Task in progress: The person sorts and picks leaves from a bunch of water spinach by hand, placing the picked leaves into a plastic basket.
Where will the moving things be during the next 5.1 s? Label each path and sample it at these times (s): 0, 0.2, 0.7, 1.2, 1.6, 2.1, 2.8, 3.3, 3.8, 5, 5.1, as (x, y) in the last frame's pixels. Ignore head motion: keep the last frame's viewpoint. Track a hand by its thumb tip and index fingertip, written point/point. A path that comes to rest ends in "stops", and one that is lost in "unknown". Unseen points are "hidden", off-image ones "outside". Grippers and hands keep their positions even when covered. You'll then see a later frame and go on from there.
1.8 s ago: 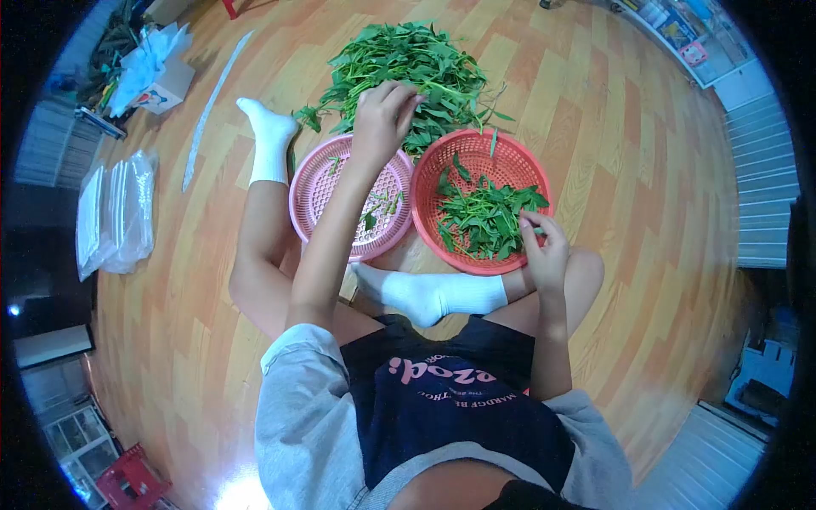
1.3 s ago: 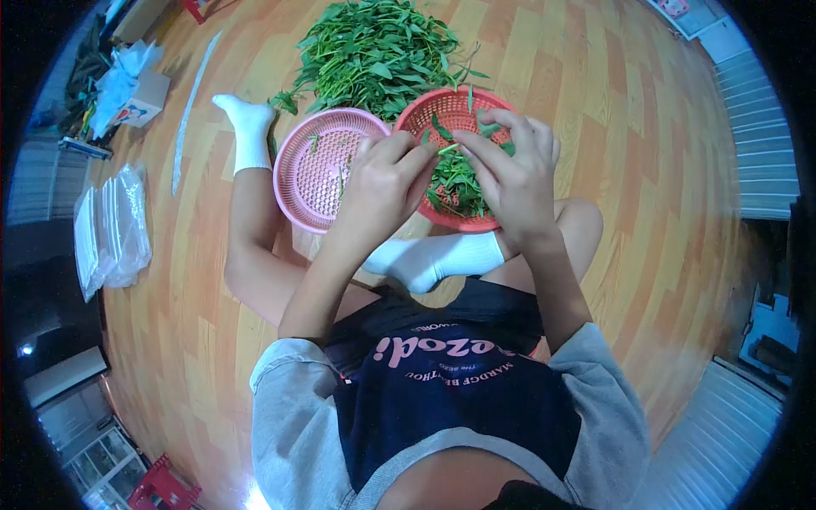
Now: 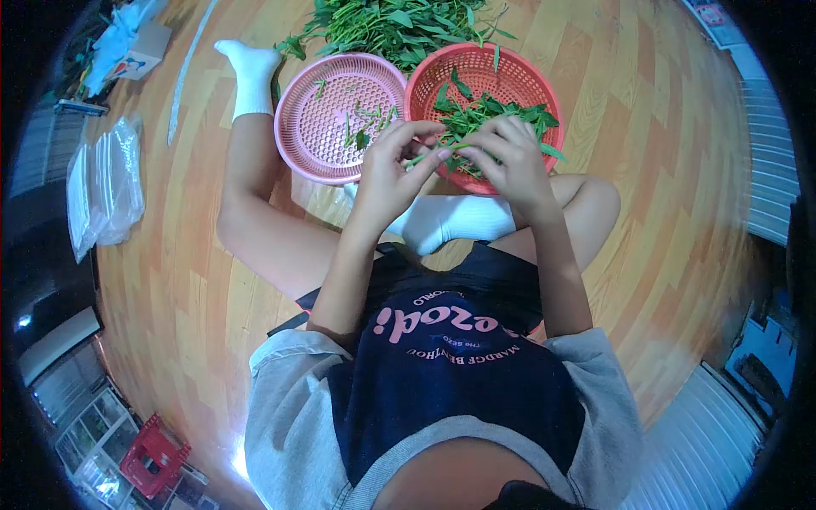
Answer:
short water spinach sprig: (454, 145) (456, 138) (451, 143) (512, 118) hidden hidden hidden hidden hidden hidden hidden
water spinach stem with narrow leaves: hidden hidden hidden hidden hidden (489, 39) (483, 100) (476, 131) (465, 136) hidden hidden
left hand: (443, 152)/(437, 130) (438, 157)/(432, 144) (439, 149)/(437, 146) (429, 158)/(423, 158) (389, 103)/(376, 90) (489, 46)/(465, 42) (429, 118)/(430, 119) (453, 162)/(449, 162) (447, 158)/(447, 152) (376, 39)/(364, 38) (364, 25)/(349, 27)
right hand: (467, 154)/(469, 142) (480, 148)/(482, 137) (465, 156)/(463, 138) (516, 112)/(514, 111) (554, 126)/(553, 115) (562, 121)/(549, 119) (522, 124)/(531, 100) (499, 125)/(508, 119) (474, 155)/(471, 136) (545, 114)/(541, 109) (545, 112)/(540, 107)

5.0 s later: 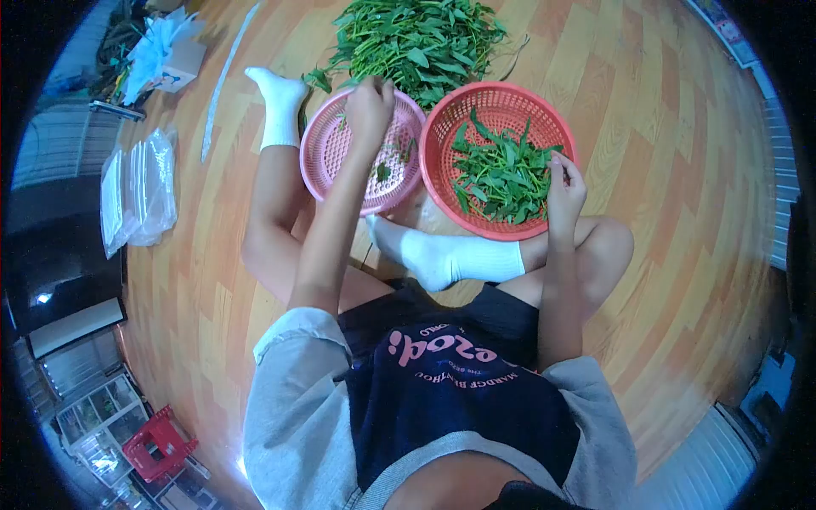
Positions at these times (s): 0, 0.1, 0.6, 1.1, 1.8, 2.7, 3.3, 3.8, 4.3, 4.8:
long water spinach stem with broad leaves: hidden hidden hidden (354, 32) (286, 20) (340, 146) (279, 179) (278, 165) (331, 137) (332, 136)
left hand: (391, 82)/(380, 80) (381, 64)/(368, 65) (383, 61)/(370, 66) (364, 43)/(359, 43) (299, 11)/(300, 16) (299, 110)/(331, 120) (211, 144)/(241, 149) (208, 138)/(240, 139) (267, 104)/(305, 105) (270, 98)/(307, 100)
right hand: (557, 159)/(554, 152) (557, 156)/(553, 150) (543, 155)/(540, 151) (545, 156)/(539, 152) (551, 159)/(544, 154) (541, 183)/(529, 165) (468, 219)/(459, 198) (470, 222)/(457, 212) (503, 163)/(513, 127) (485, 196)/(439, 192)

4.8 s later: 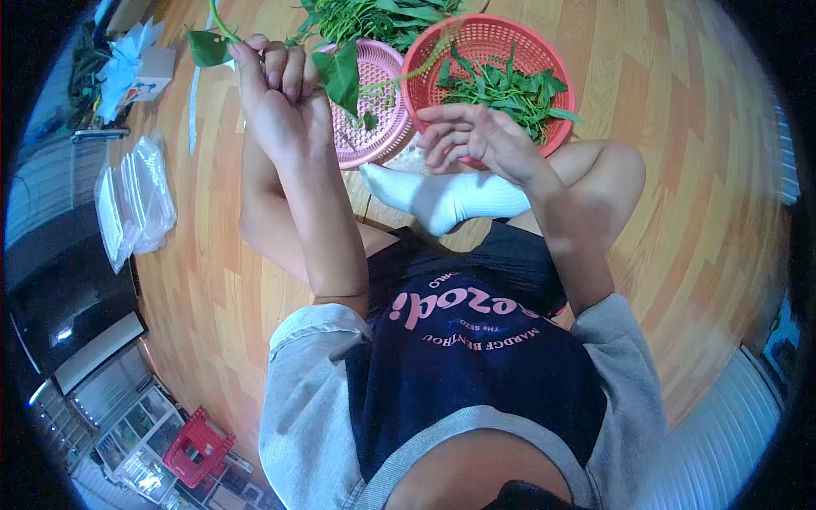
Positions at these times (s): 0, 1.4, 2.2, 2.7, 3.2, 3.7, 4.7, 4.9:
long water spinach stem with broad leaves: (293, 71) (294, 77) (355, 82) (343, 81) (396, 55) (428, 69) (457, 64) (454, 74)
left hand: (225, 50)/(261, 43) (241, 56)/(264, 53) (294, 58)/(326, 57) (286, 65)/(322, 61) (380, 42)/(395, 35) (423, 47)/(422, 31) (476, 94)/(483, 98) (474, 108)/(470, 108)
right hand: (471, 109)/(422, 116) (458, 118)/(461, 108) (453, 112)/(433, 90) (487, 99)/(471, 87) (471, 84)/(461, 60) (448, 102)/(441, 80) (470, 80)/(472, 45) (472, 84)/(466, 70)

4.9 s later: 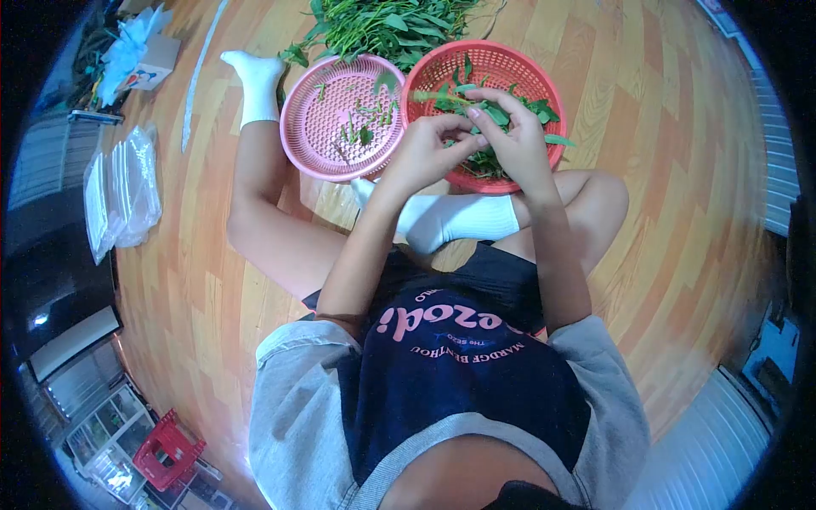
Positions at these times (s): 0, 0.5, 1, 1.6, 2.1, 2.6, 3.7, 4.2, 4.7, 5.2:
long water spinach stem with broad leaves: (456, 99) (441, 113) (422, 115) (417, 130) (398, 139) (441, 168) hidden hidden hidden hidden
long thin water spinach stem: hidden hidden hidden hidden hidden hidden hidden (332, 8) (393, 120) (407, 105)
left hand: (472, 134)/(468, 133) (421, 86)/(425, 104) (435, 100)/(434, 118) (443, 129)/(433, 137) (439, 149)/(422, 149) (449, 164)/(442, 174) (364, 25)/(361, 24) (316, 9)/outside (358, 172)/(375, 160) (367, 135)/(384, 144)
right hand: (473, 111)/(469, 96) (509, 108)/(507, 97) (463, 140)/(452, 118) (470, 154)/(458, 141) (502, 121)/(484, 99) (460, 167)/(446, 152) (507, 101)/(508, 94) (504, 100)/(502, 95) (483, 106)/(490, 79) (471, 131)/(456, 129)

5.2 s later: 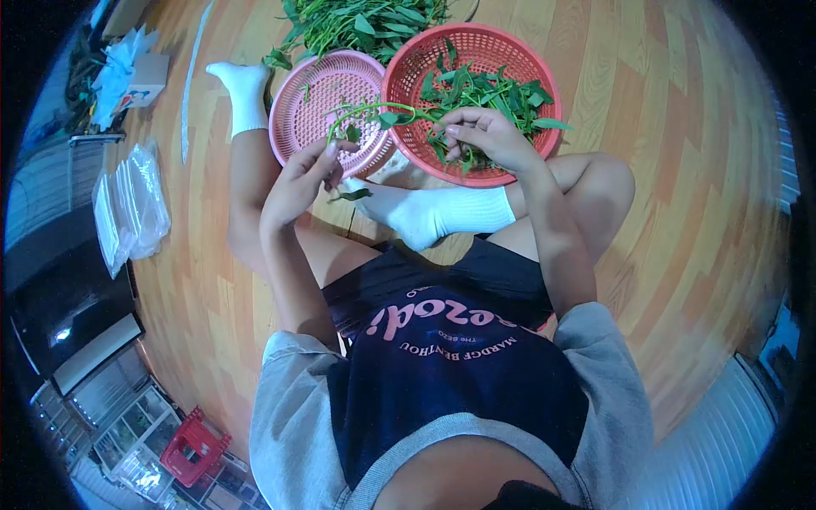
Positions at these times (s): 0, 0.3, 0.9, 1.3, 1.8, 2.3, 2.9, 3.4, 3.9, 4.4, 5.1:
long thin water spinach stem: (376, 107) (380, 127) (348, 148) (388, 140) (393, 125) (388, 124) (409, 135) (408, 126) (413, 136) (404, 111) hidden
left hand: (335, 146)/(356, 151) (323, 137)/(334, 146) (321, 170)/(327, 164) (359, 146)/(370, 139) (362, 135)/(367, 129) (367, 146)/(365, 150) (407, 143)/(406, 140) (392, 126)/(391, 127) (404, 147)/(402, 141) (388, 138)/(399, 112) (312, 113)/(306, 105)
right hand: (449, 126)/(435, 125) (454, 129)/(441, 121) (466, 113)/(450, 98) (412, 157)/(407, 143) (437, 129)/(419, 119) (463, 110)/(443, 75) (428, 145)/(413, 134) (429, 132)/(418, 129) (437, 124)/(420, 119) (425, 135)/(419, 99) (451, 114)/(444, 109)

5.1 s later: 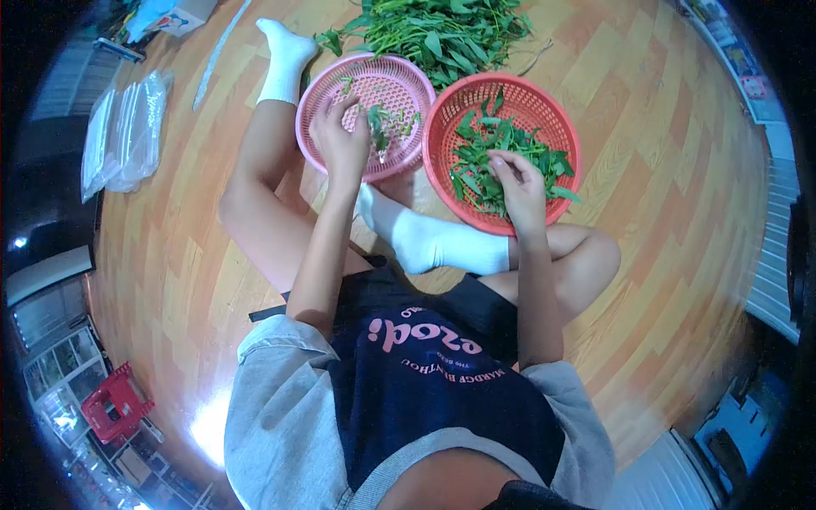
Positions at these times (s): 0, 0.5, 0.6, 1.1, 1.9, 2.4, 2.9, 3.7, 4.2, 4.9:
leafy water spinach sprig: hidden (409, 39) (404, 40) (404, 64) (485, 180) (470, 155) (468, 168) hidden hidden hidden
leafy water spinach sprig: hidden hidden hidden hidden hidden hidden hidden hidden (428, 27) (440, 137)
left hand: (363, 110)/(359, 100) (401, 36)/(392, 42) (391, 40)/(381, 46) (349, 86)/(354, 86) (456, 197)/(454, 190) (433, 168)/(434, 162) (448, 181)/(447, 173) (434, 167)/(430, 155) (403, 143)/(401, 137) (383, 124)/(393, 116)
right hand: (495, 161)/(488, 154) (509, 160)/(504, 155) (511, 160)/(506, 155) (518, 156)/(515, 146) (543, 157)/(547, 151) (545, 166)/(547, 149) (460, 187)/(467, 179) (384, 71)/(386, 58) (418, 44)/(415, 39) (447, 142)/(436, 135)

